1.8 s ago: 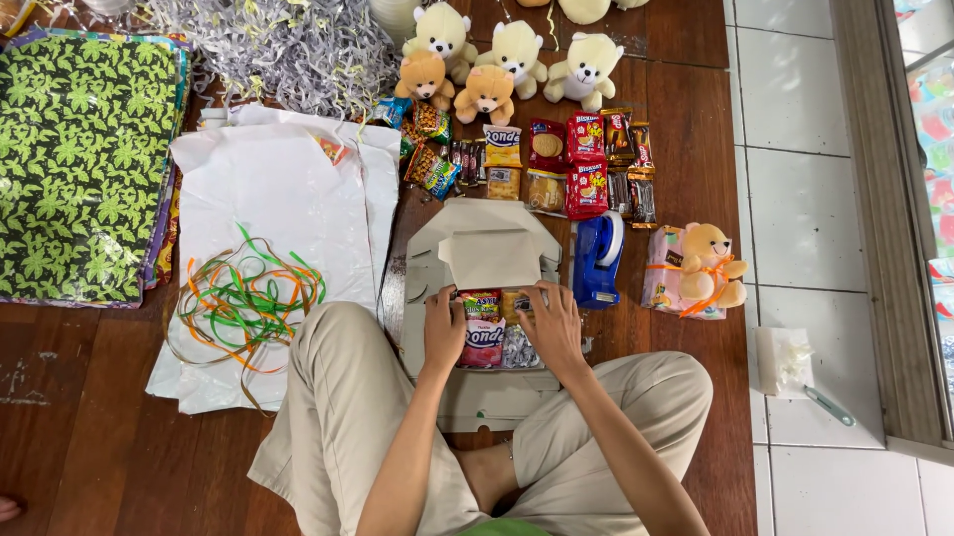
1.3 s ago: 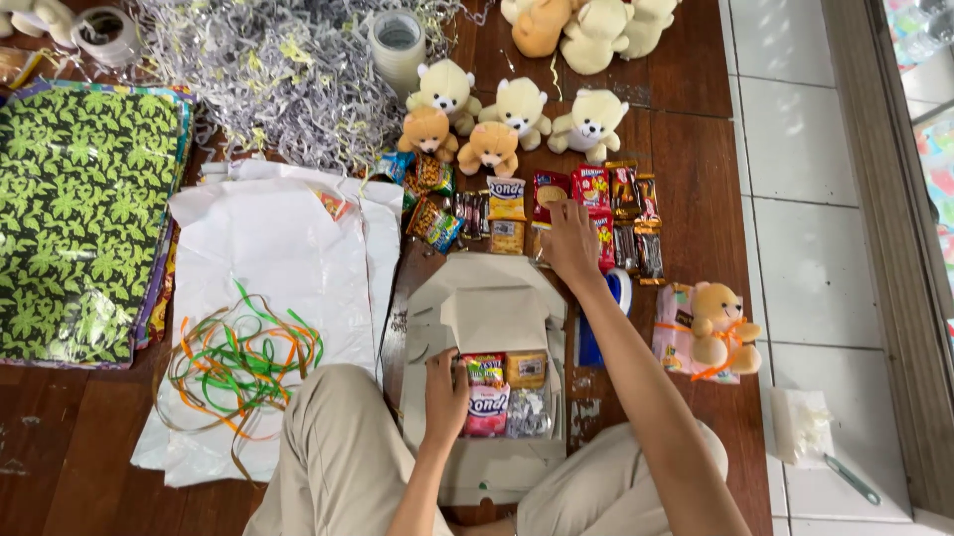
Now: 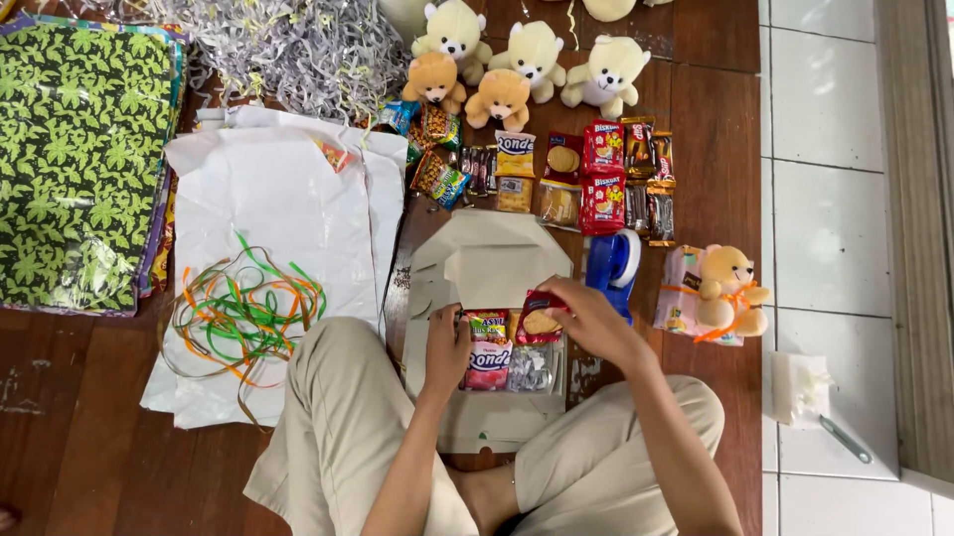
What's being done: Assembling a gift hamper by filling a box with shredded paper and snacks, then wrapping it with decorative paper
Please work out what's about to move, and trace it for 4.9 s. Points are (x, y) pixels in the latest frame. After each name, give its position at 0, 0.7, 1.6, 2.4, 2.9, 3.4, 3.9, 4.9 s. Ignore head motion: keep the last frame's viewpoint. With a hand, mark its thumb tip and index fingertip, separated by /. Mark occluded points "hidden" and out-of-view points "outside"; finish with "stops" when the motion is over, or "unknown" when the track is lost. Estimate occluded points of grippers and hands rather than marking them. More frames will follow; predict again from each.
dark red round-biscuit packet: (540, 319) (526, 354) (527, 343) stops
red Biskuat packet: (602, 204) (602, 204) (601, 204) (573, 289) (525, 370) (527, 364) stops
left hand: (465, 324)/(462, 310) (463, 319)/(460, 305) (468, 324)/(463, 310) (466, 324)/(460, 309) (463, 321)/(459, 308) (463, 323)/(458, 306) (461, 328)/(457, 307) (530, 358)/(537, 349)
right hand: (546, 313)/(539, 288) (531, 339)/(531, 310) (590, 199)/(622, 186) (573, 293)/(582, 279) (529, 368)/(538, 349) (547, 347)/(574, 324) (570, 333)/(566, 329) (561, 337)/(568, 335)

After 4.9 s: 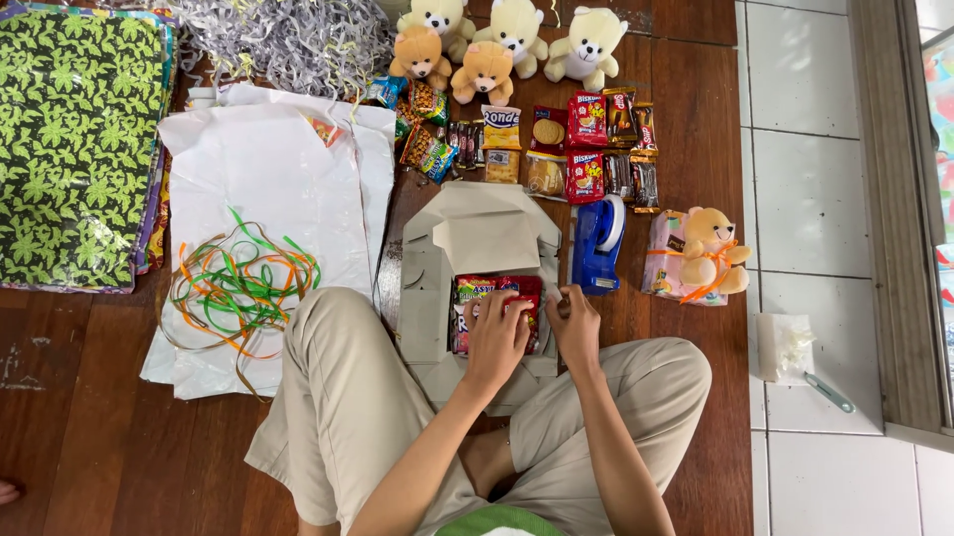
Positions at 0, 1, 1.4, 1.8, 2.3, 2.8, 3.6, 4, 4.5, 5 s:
left hand: (521, 316)/(527, 306) (541, 344)/(529, 333) (544, 343)/(533, 336) (543, 343)/(533, 336) (544, 342)/(534, 336) (543, 343)/(534, 337) (543, 343)/(534, 337) (542, 342)/(529, 335) (490, 307)/(492, 297) (460, 303)/(450, 282)
right hand: (551, 298)/(558, 296) (547, 298)/(549, 312) (547, 297)/(548, 312) (547, 296)/(549, 310) (552, 302)/(554, 314) (555, 303)/(558, 314) (550, 304)/(557, 317) (544, 315)/(552, 327) (543, 307)/(549, 323) (532, 308)/(540, 296)

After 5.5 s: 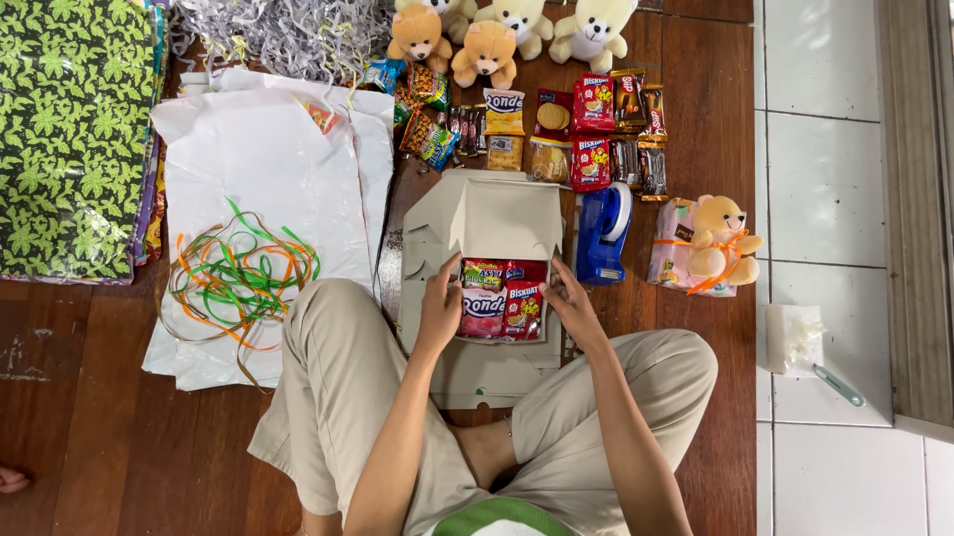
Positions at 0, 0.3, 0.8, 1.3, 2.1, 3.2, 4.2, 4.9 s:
left hand: (456, 290)/(460, 256) (454, 287)/(460, 252) (460, 309)/(463, 256) (459, 297)/(468, 260) (461, 289)/(467, 255) (454, 289)/(466, 259) (461, 278)/(460, 253) (461, 291)/(461, 253)
right hand: (543, 286)/(554, 261) (552, 284)/(549, 255) (548, 316)/(552, 261) (563, 292)/(566, 260) (569, 288)/(569, 261) (565, 290)/(567, 259) (568, 282)/(552, 256) (551, 288)/(548, 260)

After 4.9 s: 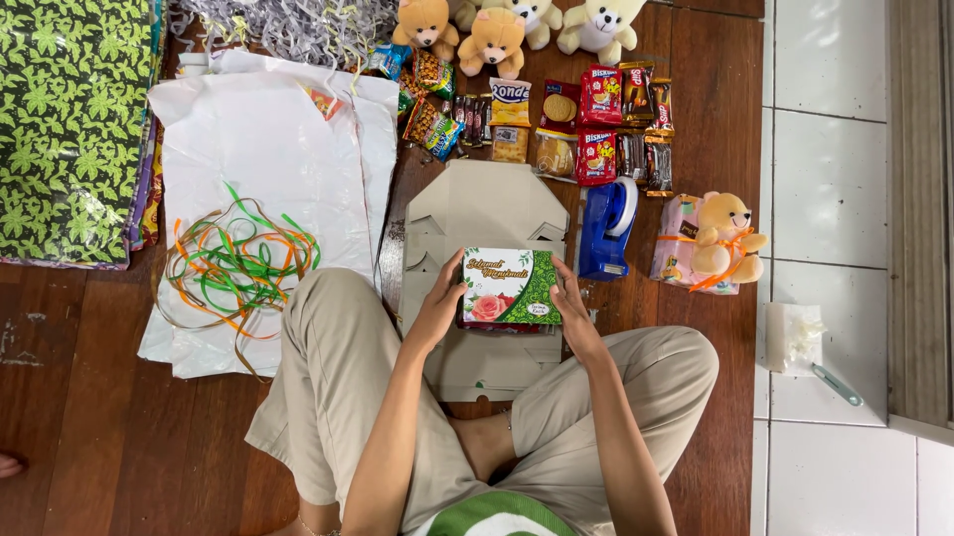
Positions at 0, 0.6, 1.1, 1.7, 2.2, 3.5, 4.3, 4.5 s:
green and white snack box with rose print: (508, 289) (506, 290) (504, 293) (508, 293) (506, 294) (507, 293) (510, 161) (510, 164)
left hand: (462, 285)/(463, 247) (461, 296)/(468, 247) (457, 296)/(470, 253) (456, 296)/(470, 256) (457, 298)/(472, 255) (480, 326)/(459, 268) (489, 193)/(464, 136) (478, 190)/(458, 144)
right hand: (554, 285)/(551, 256) (543, 294)/(545, 264) (528, 343)/(511, 339) (511, 336)/(509, 328) (500, 353)/(490, 351) (532, 316)/(563, 269) (535, 172)/(560, 145) (547, 179)/(566, 149)

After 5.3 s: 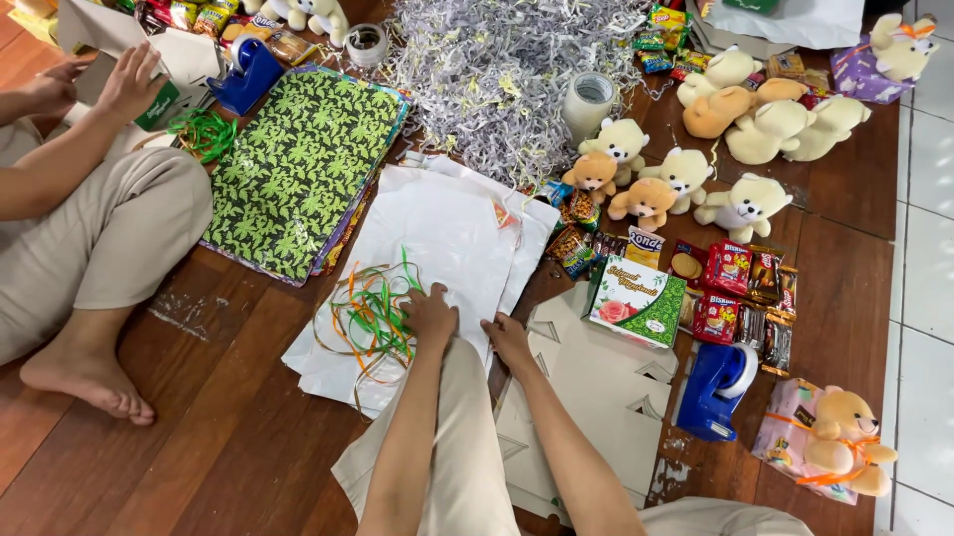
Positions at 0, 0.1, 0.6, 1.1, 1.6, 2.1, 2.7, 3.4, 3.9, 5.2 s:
red cartoon wrapping paper with white back: (425, 275) (426, 274) (473, 263) (607, 308) (629, 330) (630, 346) (633, 348) (627, 349) (630, 351) (604, 379)
bunch of green and orange ribbons: (373, 313) (372, 314) (375, 301) (395, 306) stops
left hand: (455, 308)/(442, 294) (451, 308)/(439, 297) (413, 305)/(404, 293) (394, 308)/(389, 295) (535, 357)/(536, 327) (507, 359)/(506, 346) (439, 308)/(429, 286) (521, 359)/(527, 341) (525, 362)/(539, 355) (580, 408)/(588, 392)
right hand: (482, 321)/(488, 319) (480, 322)/(483, 327) (521, 287)/(520, 288) (688, 335)/(683, 329) (697, 386)/(708, 375) (708, 419)/(723, 403) (706, 420)/(712, 402) (690, 418)/(685, 399) (698, 421)/(691, 403) (655, 284)/(676, 253)

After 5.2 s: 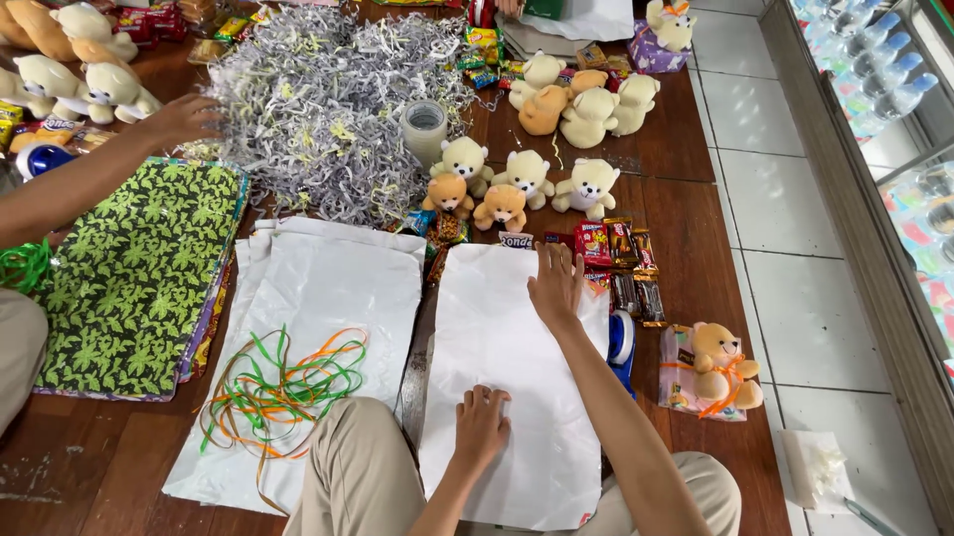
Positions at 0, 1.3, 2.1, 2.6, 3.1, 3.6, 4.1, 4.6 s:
green and white snack box with rose print: hidden (516, 306) (515, 299) (534, 325) (576, 401) (580, 464) (560, 413) (519, 388)
red cartoon wrapping paper with white back: (514, 384) (505, 426) (508, 428) (508, 428) (486, 433) (487, 427) (506, 370) (507, 364)
left hand: (503, 419)/(506, 400) (403, 380)/(407, 371) (493, 327)/(475, 310) (491, 339)/(483, 327) (451, 394)/(433, 378) (447, 383)/(446, 355) (463, 359)/(445, 335) (482, 389)/(477, 378)
right hand: (533, 279)/(540, 245) (553, 457)/(542, 456) (546, 320)/(561, 313) (585, 348)/(585, 349) (633, 425)/(624, 418) (644, 474)/(636, 458) (614, 440)/(607, 428) (559, 413)/(558, 409)

